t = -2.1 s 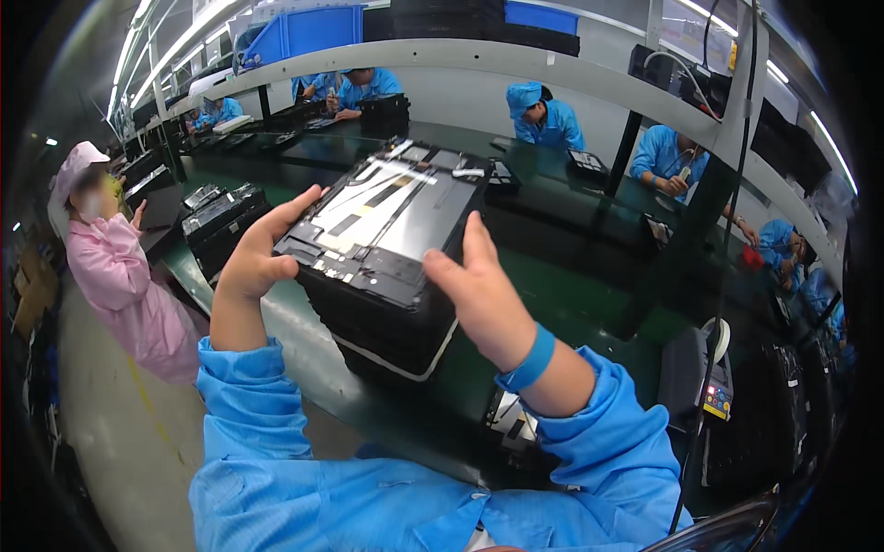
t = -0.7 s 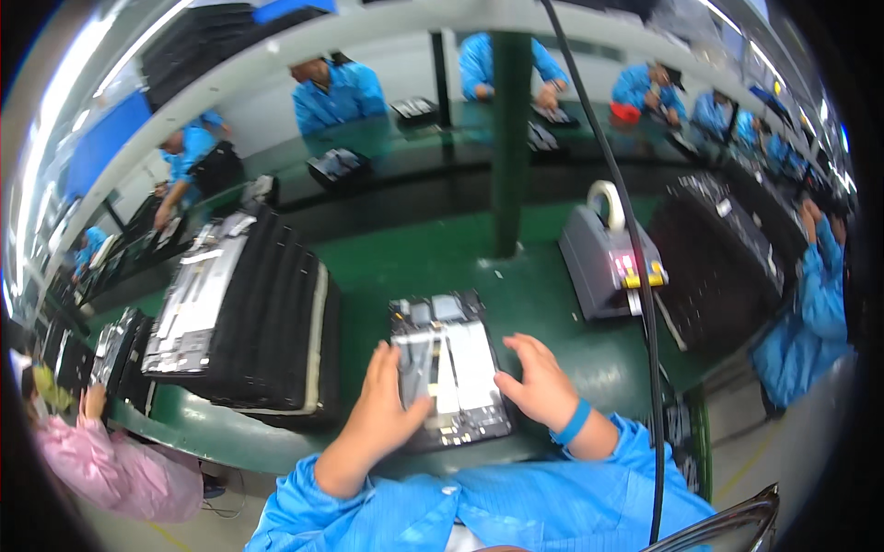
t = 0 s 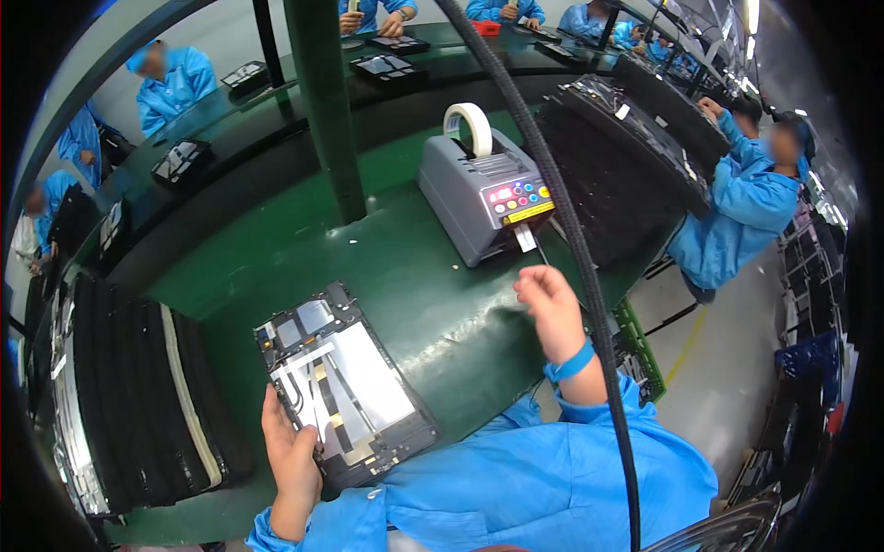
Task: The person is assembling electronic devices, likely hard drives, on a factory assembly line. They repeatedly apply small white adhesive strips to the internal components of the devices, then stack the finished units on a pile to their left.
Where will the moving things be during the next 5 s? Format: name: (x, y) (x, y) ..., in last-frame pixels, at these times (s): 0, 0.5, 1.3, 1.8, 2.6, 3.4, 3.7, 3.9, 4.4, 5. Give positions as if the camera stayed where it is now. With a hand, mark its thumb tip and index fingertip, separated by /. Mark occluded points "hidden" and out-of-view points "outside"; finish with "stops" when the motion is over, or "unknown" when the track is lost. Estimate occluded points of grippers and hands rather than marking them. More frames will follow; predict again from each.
open tablet assembly: (345, 386) (349, 383) (344, 375) stops
small white tape strip: (525, 239) (480, 267) (325, 375) (308, 310) (242, 324) (246, 306) (266, 287) (271, 275) (276, 281) (289, 320)
small white tape strip: hidden hidden (333, 381) hidden hidden hidden (288, 345) (299, 338) (303, 337) (294, 340)
left hand: (310, 428)/(273, 383) (312, 434)/(295, 404) (332, 389)/(326, 385) (287, 378)/(272, 355) (293, 382)/(290, 365) (291, 380)/(287, 354) stops
right hand: (513, 284)/(513, 280) (479, 284)/(478, 296) (345, 381)/(340, 372) (323, 343)/(306, 318) (291, 334)/(257, 316) (288, 332)/(258, 307) (287, 332)/(271, 303) (292, 321)/(282, 294) (299, 321)/(292, 295) (313, 322)/(289, 322)

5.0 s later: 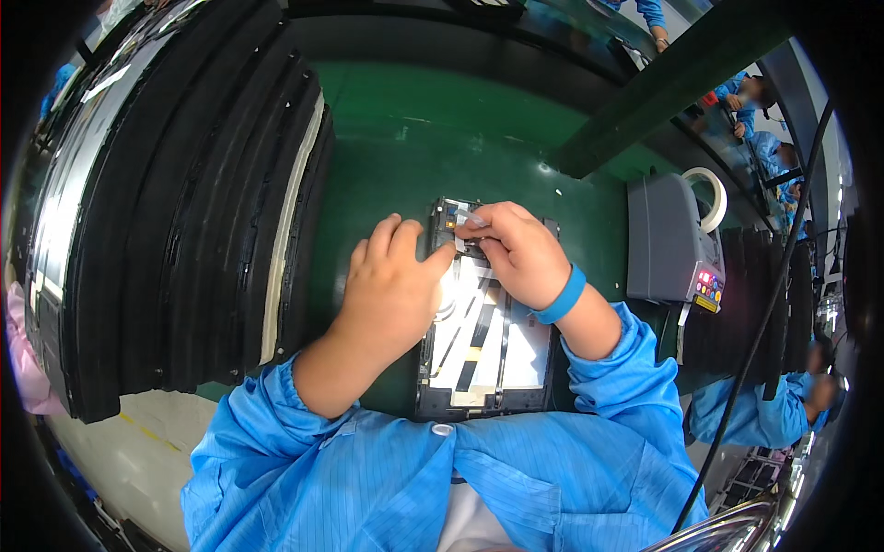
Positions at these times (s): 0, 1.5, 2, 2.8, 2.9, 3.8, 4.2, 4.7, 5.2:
open tablet assembly: (489, 309) (499, 330) (503, 329) (485, 313) (485, 312) (485, 313) (486, 316) (490, 322) (506, 316)
small white tape strip: (474, 221) hidden (564, 283) (540, 193) (541, 194) (546, 236) (534, 254) (531, 249) (581, 247)
left hand: (426, 280)/(447, 245) (482, 336)/(482, 306) (552, 295)/(550, 270) (521, 272)/(532, 256) (519, 275)/(532, 256) (509, 284)/(527, 250) (523, 263)/(523, 248) (517, 269)/(535, 233) (449, 448)/(430, 339)
right hand: (491, 240)/(472, 222) (508, 329)/(504, 321) (582, 291)/(578, 294) (534, 239)/(541, 205) (534, 245)/(539, 208) (550, 249)/(554, 241) (540, 255)/(542, 254) (546, 251)/(565, 264) (553, 366)/(568, 305)

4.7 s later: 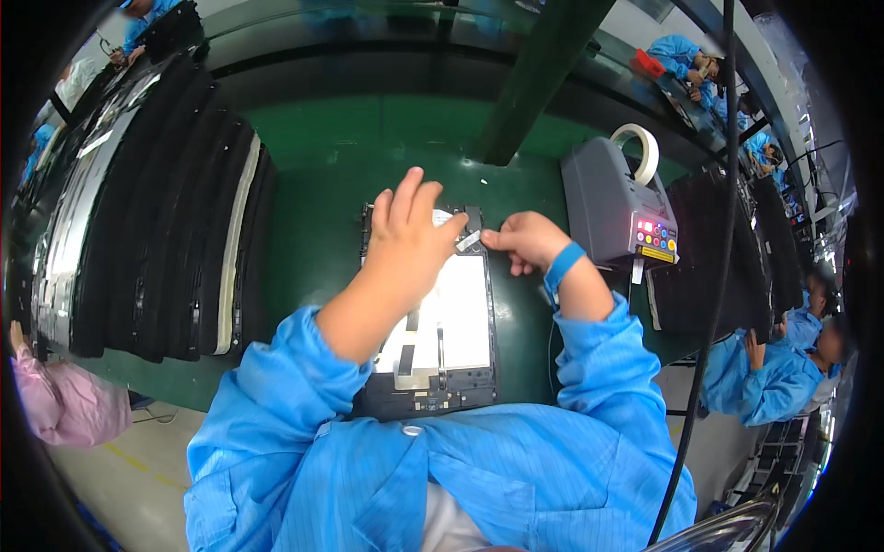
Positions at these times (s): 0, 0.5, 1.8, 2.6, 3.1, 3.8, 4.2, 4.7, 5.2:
open tablet assembly: (428, 310) (426, 295) (106, 197) (133, 203) (131, 188) (141, 180) (128, 182) (122, 168) (129, 179)
tablet stack with a white foam layer: (173, 228) (173, 228) (173, 228) (190, 320) (187, 304) (202, 304) (188, 302) stops
small white tape strip: (468, 241) (482, 218) (155, 61) (186, 41) hidden hidden hidden hidden hidden
left hand: (448, 259)/(457, 222) (399, 432)/(353, 321) unknown
right hand: (482, 240)/(506, 249) (490, 341)/(499, 281) outside/(211, 40) (261, 29)/(235, 68) (267, 44)/(245, 88) (280, 58)/(255, 90) (273, 61)/(244, 93) (268, 53)/(248, 90) (276, 50)/(248, 94)

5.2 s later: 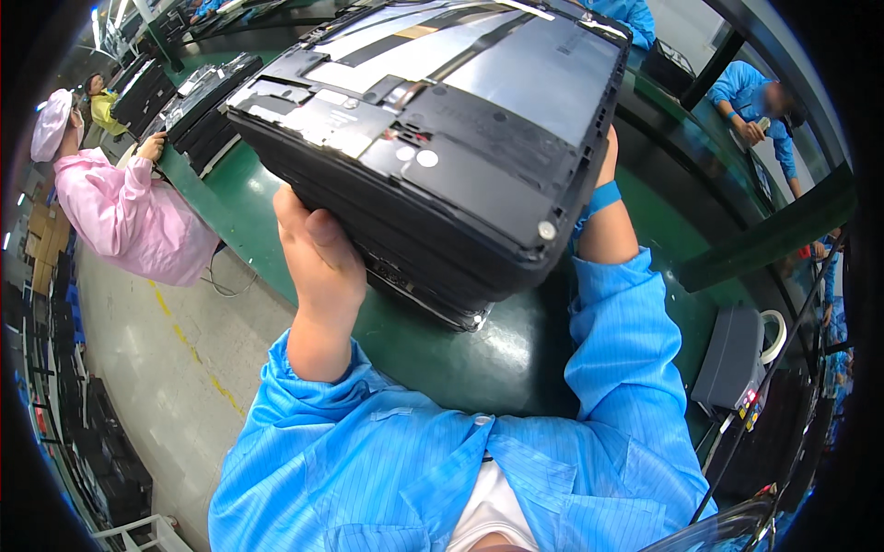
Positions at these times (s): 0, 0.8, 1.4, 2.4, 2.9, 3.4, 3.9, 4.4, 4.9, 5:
open tablet assembly: (449, 99) (455, 126) (449, 109) (451, 117) (458, 109) (219, 83) (187, 73) (181, 69) stops
tablet stack with a white foam layer: (428, 248) (438, 267) (433, 261) (439, 262) (440, 232) (297, 165) (234, 131) stops
left hand: (321, 224)/(324, 170) (318, 243)/(332, 184) (318, 232)/(332, 181) (296, 223)/(343, 178) (324, 236)/(361, 205) (220, 211)/(247, 195) (192, 187)/(204, 175) (198, 200)/(216, 189) (245, 228)/(252, 228) (313, 230)/(310, 217)
right hand: (611, 95)/(556, 105) (610, 114)/(560, 109) (614, 102)/(562, 108) (608, 114)/(564, 106) (564, 170)/(539, 158) (430, 129)/(422, 124) (344, 111)/(357, 101) (342, 145)/(367, 124) (414, 303)/(426, 263) (487, 394)/(487, 346)

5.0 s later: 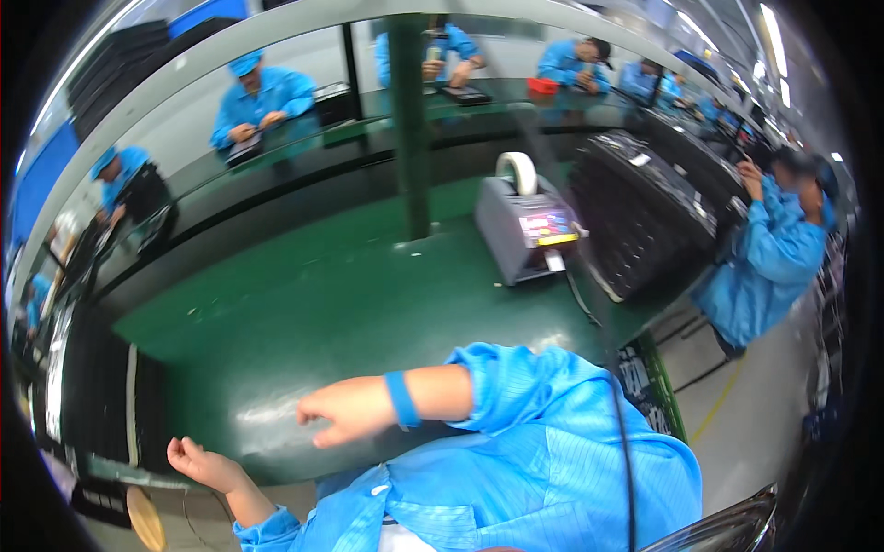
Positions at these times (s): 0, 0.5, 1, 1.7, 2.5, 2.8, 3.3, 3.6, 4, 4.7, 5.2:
tablet stack with black foam layers: (638, 214) (638, 214) (654, 208) (636, 214) (617, 229) (625, 228) (640, 218) (637, 223) (651, 196) (501, 197) (414, 325)
left hand: (180, 435)/(174, 430) (540, 373)/(549, 346) (616, 154)/(584, 155) (562, 139)/(558, 173) (584, 154)/(576, 191) (558, 98)/(560, 128) (625, 195)/(583, 195) (636, 199)/(583, 195) unknown
right hand: (319, 447)/(301, 420) (686, 296)/(683, 291) (725, 235)/(708, 219) (694, 271)/(682, 265) (665, 291)/(647, 287) (700, 248)/(675, 241) (710, 232)/(690, 217) (702, 213)/(673, 205) (721, 183)/(693, 173) (612, 210)/(554, 198) (505, 328)/(457, 321)

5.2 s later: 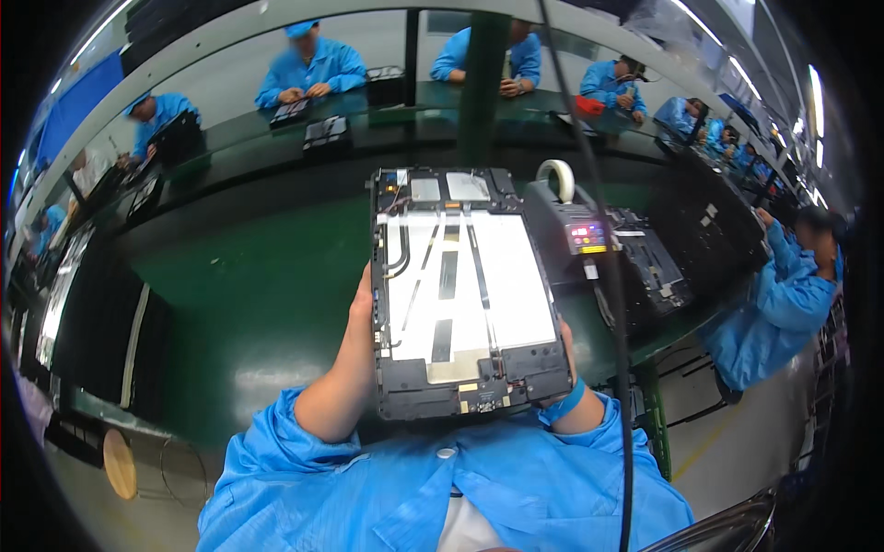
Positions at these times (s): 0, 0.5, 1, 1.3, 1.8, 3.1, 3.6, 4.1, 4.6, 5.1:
tablet stack with black foam layers: (463, 297) (434, 352) (441, 349) (438, 349) (418, 357) (410, 326) stops
small white tape strip: hidden hidden hidden hidden hidden (409, 304) (337, 227) (332, 233) (355, 228) hidden
small white tape strip: hidden hidden hidden hidden hidden (390, 327) (330, 241) (326, 248) (351, 244) (349, 259)
left hand: (364, 284)/(411, 267) (343, 367)/(360, 333) (343, 354)/(368, 329) (347, 356)/(376, 331) (326, 365)/(376, 359) (382, 337)/(373, 320) (353, 308)/(346, 285) (354, 306)/(347, 285) (361, 308)/(357, 276) (361, 308)/(358, 278)
right hand: (548, 311)/(500, 301) (505, 349)/(479, 343) (525, 327)/(474, 347) (535, 330)/(469, 348) (553, 301)/(536, 297) (409, 321)/(412, 310) (361, 258)/(345, 236) (359, 261)/(342, 242) (372, 261)/(364, 239) (357, 275)/(355, 259)

